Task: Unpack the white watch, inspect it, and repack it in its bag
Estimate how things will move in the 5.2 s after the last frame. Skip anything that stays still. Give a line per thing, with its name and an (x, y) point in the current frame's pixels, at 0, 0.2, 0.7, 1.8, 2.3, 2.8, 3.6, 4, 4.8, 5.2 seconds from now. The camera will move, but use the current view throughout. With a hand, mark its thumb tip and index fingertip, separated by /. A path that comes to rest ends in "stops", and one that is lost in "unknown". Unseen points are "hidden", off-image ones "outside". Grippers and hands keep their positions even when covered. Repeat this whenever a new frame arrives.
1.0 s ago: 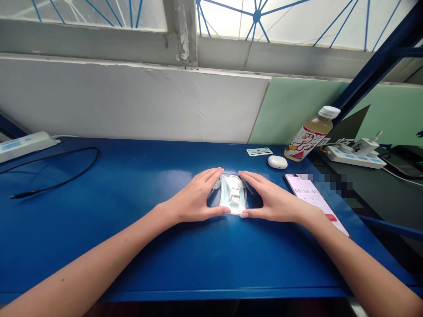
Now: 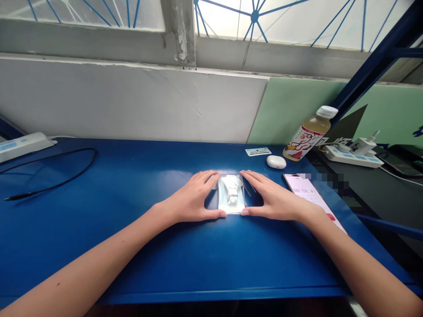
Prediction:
clear plastic bag with white card: (231, 194) (231, 194) (231, 194) (229, 191) (229, 190) (229, 190) (230, 189) (230, 182) (230, 193) (229, 194)
left hand: (225, 216)/(224, 176) (226, 216)/(225, 176) (225, 215)/(224, 176) (219, 197)/(218, 176) (223, 203)/(219, 176) (223, 204)/(219, 176) (223, 200)/(219, 178) (223, 193)/(222, 172) (223, 205)/(224, 178) (224, 204)/(223, 180)
right hand: (244, 215)/(240, 174) (244, 215)/(240, 173) (243, 214)/(238, 173) (245, 207)/(240, 181) (245, 205)/(240, 179) (244, 204)/(241, 176) (247, 210)/(239, 176) (250, 183)/(244, 177) (245, 199)/(237, 178) (244, 209)/(237, 180)

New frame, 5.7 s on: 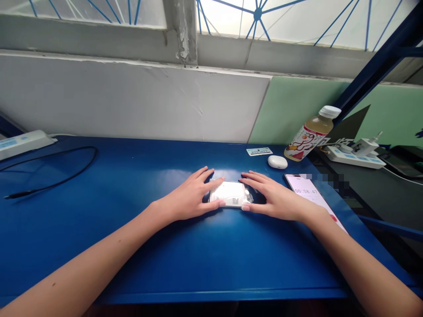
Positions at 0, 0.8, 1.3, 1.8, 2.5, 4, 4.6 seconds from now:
left hand: (223, 205)/(223, 180) (219, 212)/(215, 177) (218, 213)/(215, 176) (217, 212)/(215, 176) (226, 207)/(228, 181) (221, 205)/(224, 184) (226, 202)/(224, 183)
right hand: (246, 210)/(239, 180) (246, 213)/(242, 177) (247, 213)/(243, 177) (248, 214)/(243, 178) (242, 210)/(233, 184) (248, 195)/(239, 198) (245, 194)/(237, 189)

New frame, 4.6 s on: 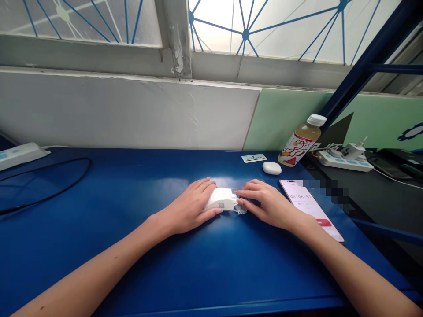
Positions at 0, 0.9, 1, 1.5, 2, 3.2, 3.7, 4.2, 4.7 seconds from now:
white wristwatch: hidden (241, 199) (241, 199) (247, 200) (241, 190) (239, 186) (245, 172) (226, 162) (226, 166)
left hand: (222, 211)/(220, 192) (218, 209)/(217, 188) (219, 210)/(217, 188) (220, 212)/(218, 190) (219, 209)/(216, 187) (219, 198)/(210, 158) (215, 193)/(222, 192) (227, 185)/(233, 199) (229, 195)/(238, 203)
right hand: (240, 202)/(233, 197) (249, 206)/(244, 197) (246, 207)/(240, 195) (245, 208)/(240, 203) (246, 195)/(240, 192) (247, 190)/(237, 180) (228, 174)/(234, 169) (230, 152)/(213, 153) (231, 156)/(207, 160)

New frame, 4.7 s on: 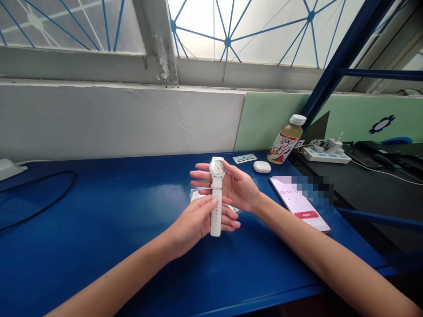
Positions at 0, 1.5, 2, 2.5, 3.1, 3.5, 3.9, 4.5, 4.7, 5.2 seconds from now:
white wristwatch: (217, 169) (220, 171) (224, 169) (228, 169) (220, 185) (219, 185) (217, 185) (220, 184) (220, 184) (223, 193)
left hand: (222, 197)/(231, 204) (225, 197)/(238, 212) (220, 197)/(244, 213) (226, 199)/(227, 191) (226, 201)/(230, 213) (225, 200)/(231, 211) (223, 197)/(227, 211) (225, 197)/(230, 208) (220, 194)/(226, 206) (216, 200)/(220, 192)
right hand: (221, 159)/(198, 165) (216, 170)/(201, 170) (218, 169)/(212, 159) (230, 153)/(223, 156) (219, 164)/(204, 171) (214, 174)/(201, 166) (217, 170)/(204, 164) (228, 159)/(203, 164) (227, 158)/(204, 161) (231, 201)/(221, 191)

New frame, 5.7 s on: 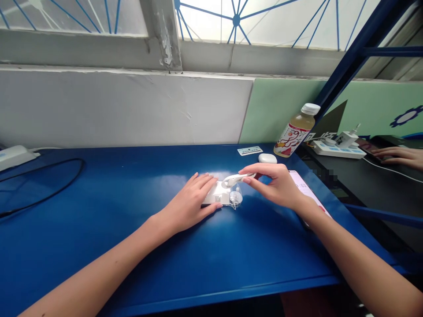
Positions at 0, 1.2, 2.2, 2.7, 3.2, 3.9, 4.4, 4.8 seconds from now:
clear plastic bag with white card: (219, 195) (221, 186) (221, 189) (220, 189) (221, 189) (223, 194) stops
white wristwatch: (235, 179) (239, 182) (234, 185) (230, 187) hidden hidden hidden hidden
left hand: (221, 205)/(221, 181) (219, 196)/(217, 180) (220, 198)/(217, 182) (220, 199)/(216, 183) (220, 199)/(216, 183) (224, 204)/(222, 185) (223, 210)/(223, 184) (224, 212)/(222, 184)
right hand: (245, 180)/(240, 178) (244, 185)/(236, 179) (246, 189)/(232, 181) (238, 191)/(231, 185) (240, 192)/(228, 173) (251, 184)/(237, 177) (246, 188)/(231, 181) (233, 200)/(228, 192)

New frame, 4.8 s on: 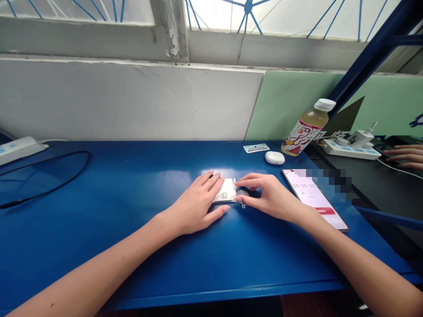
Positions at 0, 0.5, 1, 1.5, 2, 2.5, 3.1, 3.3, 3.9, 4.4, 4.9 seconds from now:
right hand: (238, 198)/(233, 189) (239, 200)/(231, 196) (236, 202)/(229, 199) (235, 203)/(228, 204) (238, 194)/(232, 199) (241, 195)/(230, 198) (237, 196)/(229, 197) (239, 195)/(228, 198) (241, 204)/(228, 204) (244, 196)/(233, 196) (245, 203)/(231, 204)

